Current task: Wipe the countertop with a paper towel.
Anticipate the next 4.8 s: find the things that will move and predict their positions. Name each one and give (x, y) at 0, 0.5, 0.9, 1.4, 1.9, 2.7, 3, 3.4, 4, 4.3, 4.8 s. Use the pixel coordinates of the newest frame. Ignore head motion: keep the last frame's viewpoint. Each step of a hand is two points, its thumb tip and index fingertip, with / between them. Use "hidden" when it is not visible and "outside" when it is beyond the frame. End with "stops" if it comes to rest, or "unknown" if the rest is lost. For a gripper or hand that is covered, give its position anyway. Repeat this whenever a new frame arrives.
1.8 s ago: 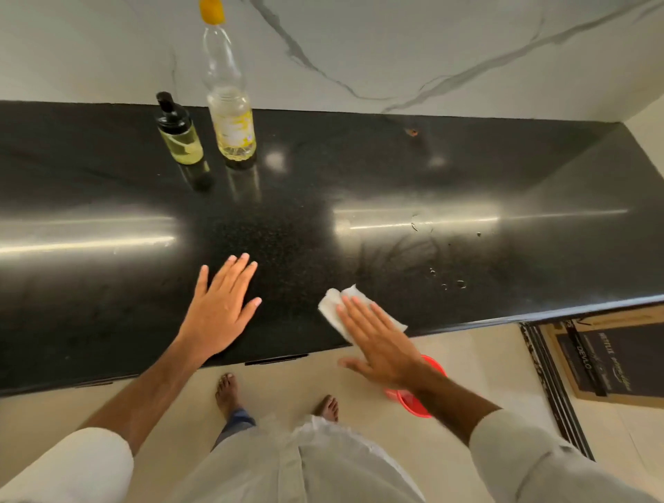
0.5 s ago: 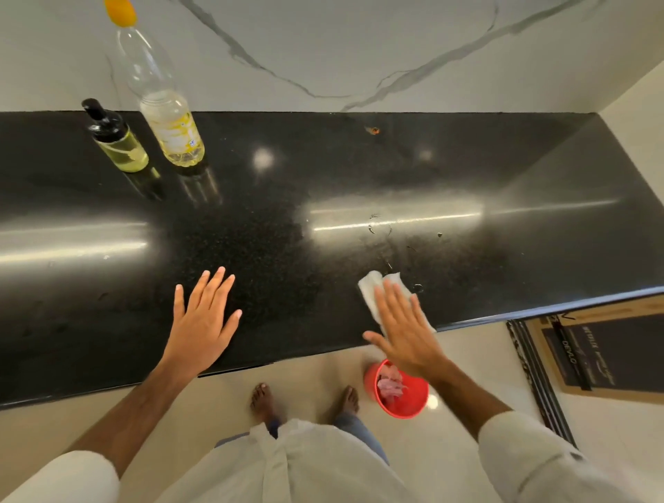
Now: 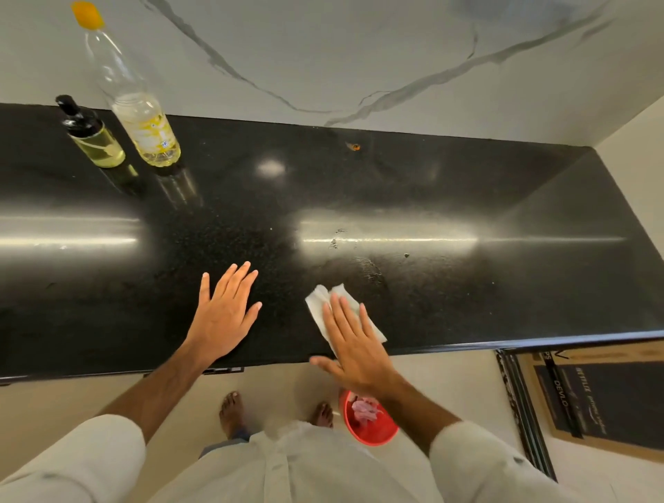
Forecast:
white paper towel: (340, 313) (362, 261) (423, 276) (340, 296) (311, 252) (308, 295) (398, 257) (337, 307) (253, 237) (231, 275) (85, 343)
left hand: (254, 306)/(249, 273) (260, 300)/(252, 272) (261, 301)/(253, 273) (264, 298)/(254, 273) (261, 301)/(253, 272) (261, 299)/(253, 273) (262, 299)/(255, 272) (262, 298)/(254, 273) (228, 291)/(218, 265) (132, 295)/(125, 273) (17, 319)/(10, 300)
right hand: (314, 355)/(330, 304) (326, 292)/(350, 253) (397, 288)/(413, 255) (328, 337)/(328, 288) (291, 299)/(296, 253) (304, 344)/(300, 295) (382, 279)/(385, 242) (329, 357)/(322, 306) (232, 273)/(239, 231) (223, 303)/(219, 264) (81, 398)/(61, 351)

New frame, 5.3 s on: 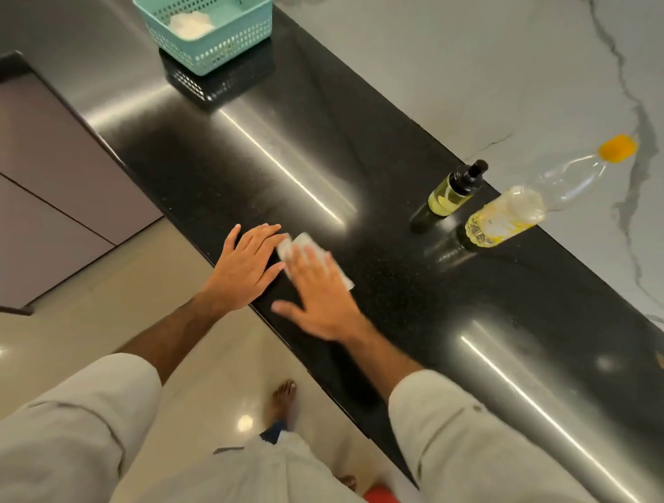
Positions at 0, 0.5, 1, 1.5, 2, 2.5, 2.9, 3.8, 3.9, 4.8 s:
white paper towel: (311, 261) (363, 215) (447, 285) (491, 397) (474, 428) (516, 296) (491, 295) (507, 279) (476, 297) (395, 166)
left hand: (278, 261)/(277, 238) (274, 262)/(274, 237) (336, 292)/(343, 263) (374, 311)/(379, 279) (422, 331)/(424, 298) (456, 293)/(461, 264) (416, 277)/(420, 253) (410, 246)/(414, 228) (410, 244)/(414, 226) (358, 206)/(358, 189)
right hand: (277, 308)/(291, 257) (328, 234)/(352, 198) (422, 297)/(440, 265) (467, 426)/(475, 378) (458, 458)/(466, 406) (486, 293)/(511, 275) (449, 303)/(481, 278) (472, 287)/(498, 265) (438, 304)/(465, 277) (366, 173)/(384, 150)

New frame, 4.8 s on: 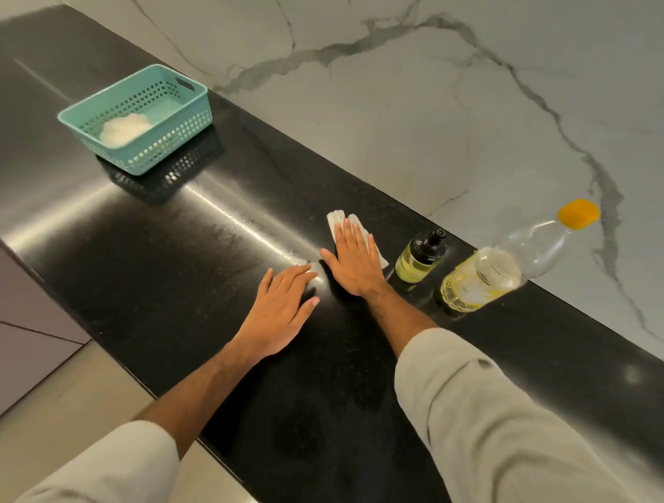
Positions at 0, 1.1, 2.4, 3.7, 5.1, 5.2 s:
white paper towel: (353, 238) (338, 278) (480, 379) outside outside outside
left hand: (313, 298)/(313, 274) (278, 357)/(278, 318) (321, 398)/(328, 356) outside outside outside
right hand: (322, 250)/(339, 222) (311, 308)/(323, 267) (425, 411)/(455, 370) outside outside outside

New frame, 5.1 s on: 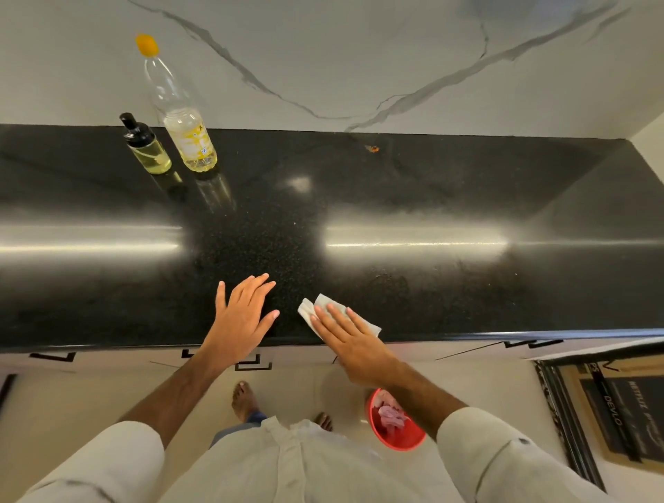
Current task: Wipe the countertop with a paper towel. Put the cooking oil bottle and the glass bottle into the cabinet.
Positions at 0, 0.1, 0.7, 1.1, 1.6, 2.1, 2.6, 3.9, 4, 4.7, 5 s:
white paper towel: (335, 319) (336, 323) (322, 362) (298, 374) (278, 433) (332, 446) (421, 439) hidden hidden hidden hidden
left hand: (274, 311)/(270, 286) (288, 323)/(290, 294) (301, 337)/(299, 333) (282, 366)/(274, 361) (262, 424)/(280, 421) (324, 447)/(328, 425) (409, 438)/(416, 427) (413, 430)/(417, 402) (424, 432)/(430, 401) (432, 366)/(448, 312) (416, 287)/(431, 215)
right hand: (340, 354)/(317, 313) (345, 352)/(317, 318) (330, 352)/(326, 344) (312, 372)/(321, 362) (273, 432)/(285, 422) (347, 443)/(368, 428) (424, 445)/(427, 448) (426, 434)/(439, 415) (437, 433)/(451, 411) (470, 388)/(513, 345) (486, 308)/(551, 250)

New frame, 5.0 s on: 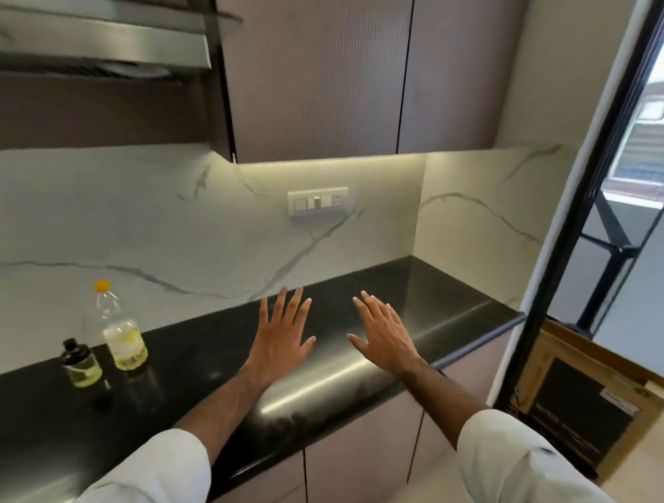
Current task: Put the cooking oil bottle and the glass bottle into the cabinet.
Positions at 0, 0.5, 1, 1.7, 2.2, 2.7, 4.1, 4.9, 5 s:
brown ribbed cabinet door: (314, 79) (314, 79) (314, 79) outside outside outside outside (245, 134) (245, 134)
left hand: (312, 342)/(302, 303) (291, 222)/(277, 196) (316, 163)/(308, 126) (295, 160)/(316, 107) (320, 166)/(336, 113) (421, 155)/(433, 94) (355, 141)/(309, 82) (59, 489)/(53, 447) (37, 490)/(32, 450)
right hand: (348, 335)/(357, 296) (317, 203)/(331, 169) (348, 153)/(359, 125) (368, 151)/(363, 108) (381, 150)/(372, 114) (433, 177)/(448, 104) (326, 216)/(320, 119) (158, 438)/(141, 384) (138, 440)/(124, 389)

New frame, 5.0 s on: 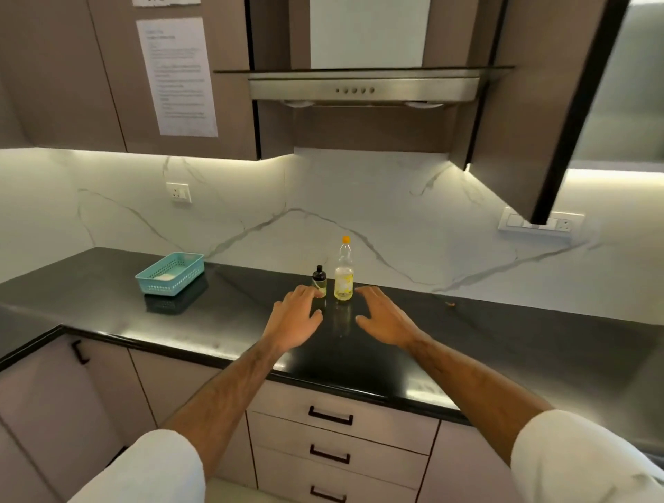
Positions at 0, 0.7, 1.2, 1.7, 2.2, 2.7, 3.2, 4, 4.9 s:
plastic cooking oil bottle with yellow cap: (344, 271) (344, 271) (344, 271) (343, 267) (353, 252) (383, 263) (432, 306) (644, 251) (659, 117)
left hand: (320, 311)/(321, 294) (319, 268)/(320, 257) (334, 255)/(332, 246) (339, 260)/(340, 251) (355, 262)/(352, 244) (384, 285)/(378, 254) (432, 334)/(425, 292) (643, 269)/(619, 234) (587, 159)/(583, 141)
right hand: (358, 319)/(358, 291) (344, 264)/(350, 253) (341, 258)/(356, 245) (336, 263)/(352, 253) (346, 240)/(364, 228) (374, 264)/(388, 250) (421, 305)/(437, 285) (658, 238)/(633, 222) (647, 104)/(663, 98)

